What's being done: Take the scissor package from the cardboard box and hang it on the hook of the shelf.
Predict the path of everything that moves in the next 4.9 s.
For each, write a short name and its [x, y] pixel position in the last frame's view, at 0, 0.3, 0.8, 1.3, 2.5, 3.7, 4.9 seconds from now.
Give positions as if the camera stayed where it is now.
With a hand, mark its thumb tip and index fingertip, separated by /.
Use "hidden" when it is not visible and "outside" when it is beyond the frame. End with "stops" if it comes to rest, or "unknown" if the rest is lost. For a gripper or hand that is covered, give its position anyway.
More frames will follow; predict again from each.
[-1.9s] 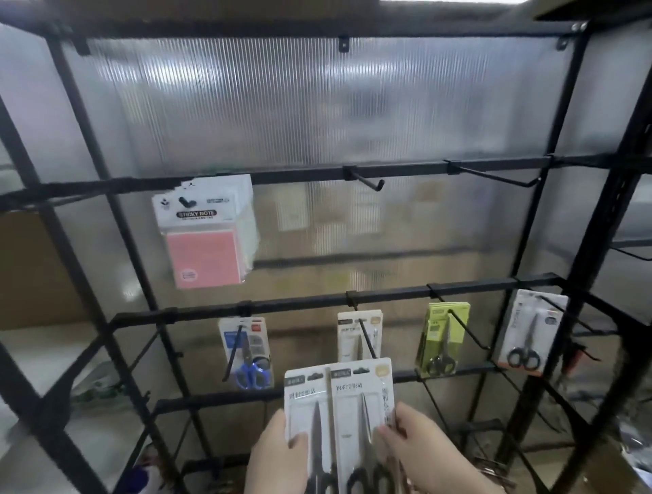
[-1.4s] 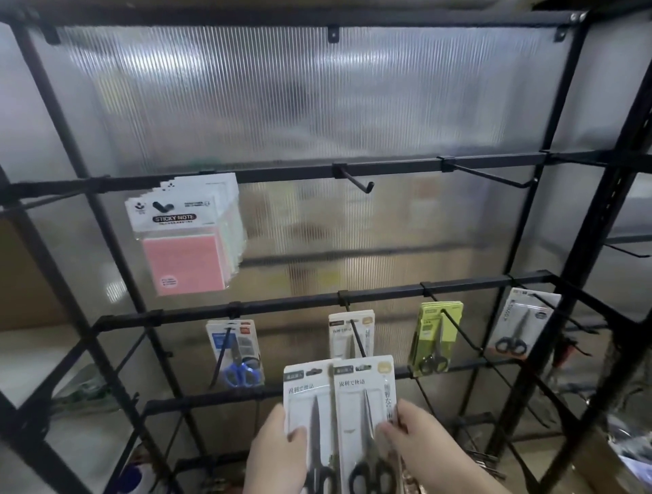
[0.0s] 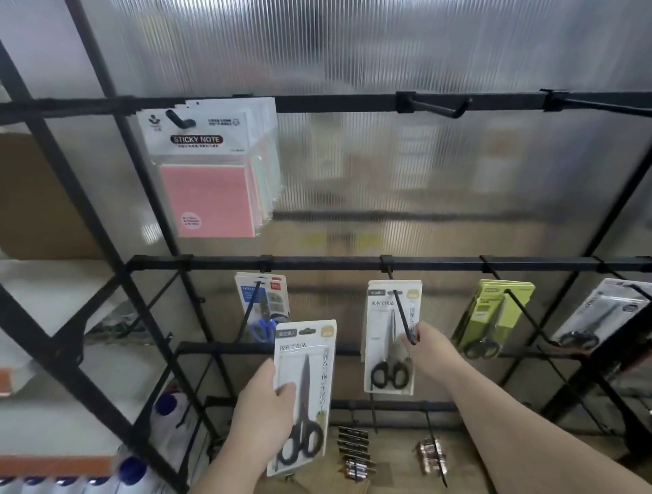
white scissors package: [391, 339] [388, 333] [397, 321] stops
white scissors package: [304, 395] [307, 392] [318, 397] [374, 422] [415, 412] stops
left hand: [289, 379]/[302, 358] [293, 376]/[305, 354] [305, 380]/[319, 359] [357, 403]/[373, 380] [337, 412]/[324, 374] [324, 409]/[314, 375] [323, 412]/[315, 385]
right hand: [403, 334]/[407, 342] [404, 334]/[403, 336] [400, 375]/[401, 370] [391, 416]/[391, 405] [428, 396]/[438, 411] [432, 383]/[435, 403] [428, 383]/[438, 408]

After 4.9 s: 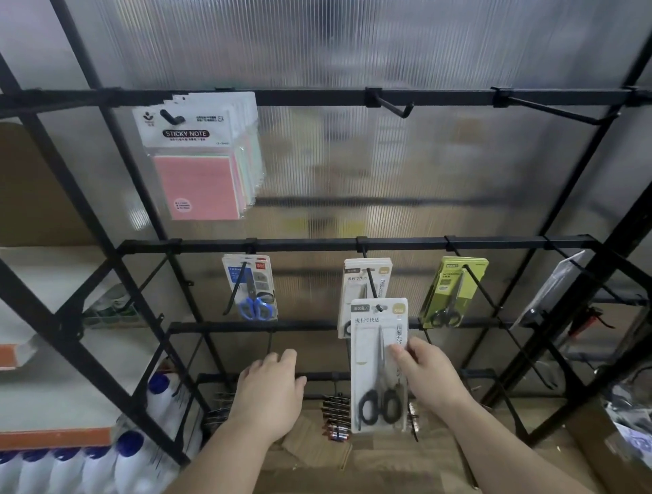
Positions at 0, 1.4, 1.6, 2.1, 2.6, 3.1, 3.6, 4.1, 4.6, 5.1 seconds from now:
white scissors package: [379, 365] [365, 303] [365, 300] [365, 300] [365, 300] hidden hidden hidden hidden hidden
left hand: [304, 370]/[297, 350] [281, 368]/[275, 347] [282, 369]/[277, 347] [281, 419]/[279, 395] [281, 490]/[275, 461] outside outside outside outside outside
right hand: [393, 343]/[400, 363] [377, 296]/[385, 306] [376, 324]/[385, 329] [338, 404]/[351, 390] [336, 487]/[345, 464] outside outside outside outside outside

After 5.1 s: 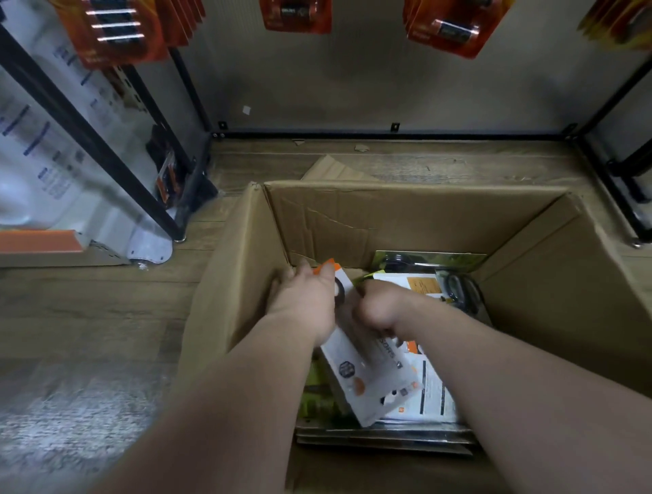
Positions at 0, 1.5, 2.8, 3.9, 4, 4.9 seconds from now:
white scissors package: hidden hidden [354, 315] [379, 327] [375, 323] [337, 324]
white and orange scissors package: [364, 346] [382, 331] [332, 308] [358, 306] [359, 305] [348, 284]
white and orange scissors package: [318, 280] [356, 316] hidden hidden hidden hidden
left hand: [319, 303]/[326, 264] [360, 357]/[356, 326] [316, 302]/[309, 289] [353, 314]/[350, 298] [359, 316]/[360, 300] [331, 314]/[336, 318]
right hand: [359, 311]/[355, 318] [401, 289]/[410, 267] [371, 307]/[351, 302] [407, 268]/[398, 278] [403, 269]/[390, 273] [416, 372]/[417, 362]

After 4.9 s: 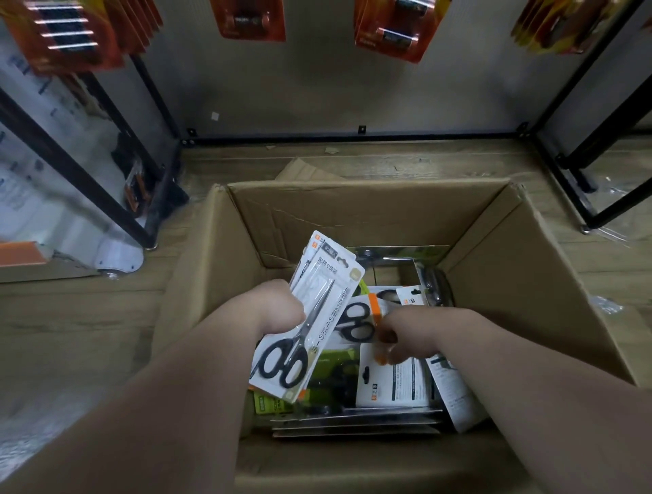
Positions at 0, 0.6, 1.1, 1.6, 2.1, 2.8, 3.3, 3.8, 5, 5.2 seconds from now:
white scissors package: [308, 319] [328, 302] [361, 264] hidden hidden hidden hidden hidden hidden hidden
white and orange scissors package: [302, 273] [310, 251] [316, 203] hidden hidden hidden hidden hidden hidden hidden
left hand: [301, 310]/[306, 314] [326, 297]/[332, 292] [352, 278]/[357, 251] unknown
right hand: [386, 361]/[387, 352] [343, 285]/[343, 291] [382, 237]/[370, 236] unknown

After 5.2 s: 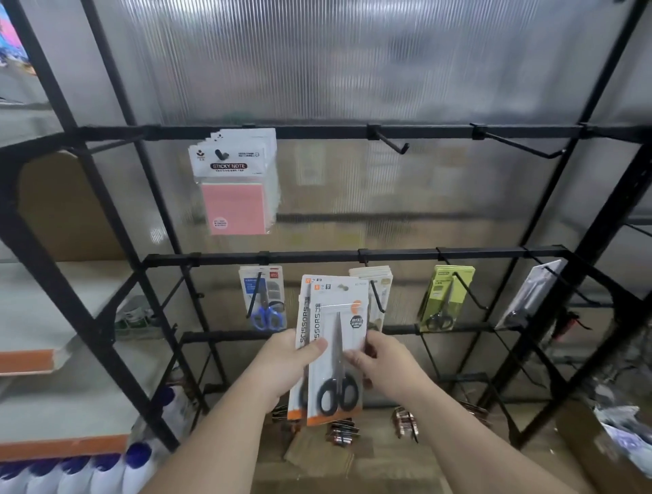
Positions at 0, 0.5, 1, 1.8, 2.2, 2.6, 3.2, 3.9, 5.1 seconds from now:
white and orange scissors package: [337, 349] [377, 356] [502, 360] [605, 358] [587, 348] [590, 346] [598, 355] [585, 344] [582, 282]
white and orange scissors package: [304, 344] [339, 346] [461, 348] [570, 350] [545, 348] [539, 343] [538, 346] [534, 340] [571, 348]
left hand: [323, 335]/[326, 331] [350, 346]/[354, 344] [476, 349]/[468, 347] [571, 347]/[576, 340] [545, 342]/[535, 338] [538, 336]/[531, 331] [534, 339]/[534, 337] [532, 333]/[528, 330] [566, 345]/[573, 339]
right hand: [345, 350]/[350, 351] [385, 355]/[391, 362] [509, 361]/[514, 368] [613, 357]/[614, 363] [591, 347]/[596, 355] [597, 343]/[593, 349] [602, 346]/[599, 356] [585, 328]/[587, 343] [577, 336]/[563, 335]

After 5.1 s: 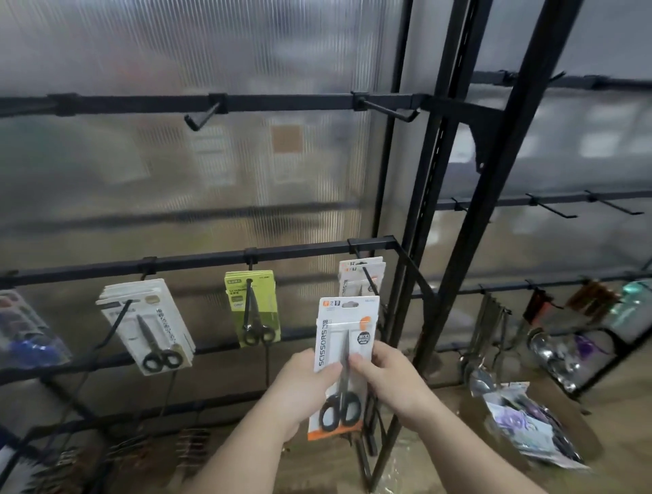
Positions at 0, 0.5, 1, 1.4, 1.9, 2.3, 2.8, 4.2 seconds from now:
white and orange scissors package: [343, 367] [385, 389] [381, 367] [380, 365] [376, 344] [361, 303] [356, 298] [188, 353]
left hand: [336, 364]/[350, 355] [330, 373]/[330, 380] [297, 370]/[290, 362] [288, 374]/[281, 369] [288, 372]/[284, 364] [236, 386]/[231, 384] [228, 385]/[220, 380] outside
right hand: [351, 351]/[341, 350] [393, 361]/[386, 365] [389, 341]/[388, 355] [388, 341]/[386, 350] [386, 322]/[384, 337] [370, 293]/[369, 308] [346, 322]/[356, 329] outside/[55, 486]

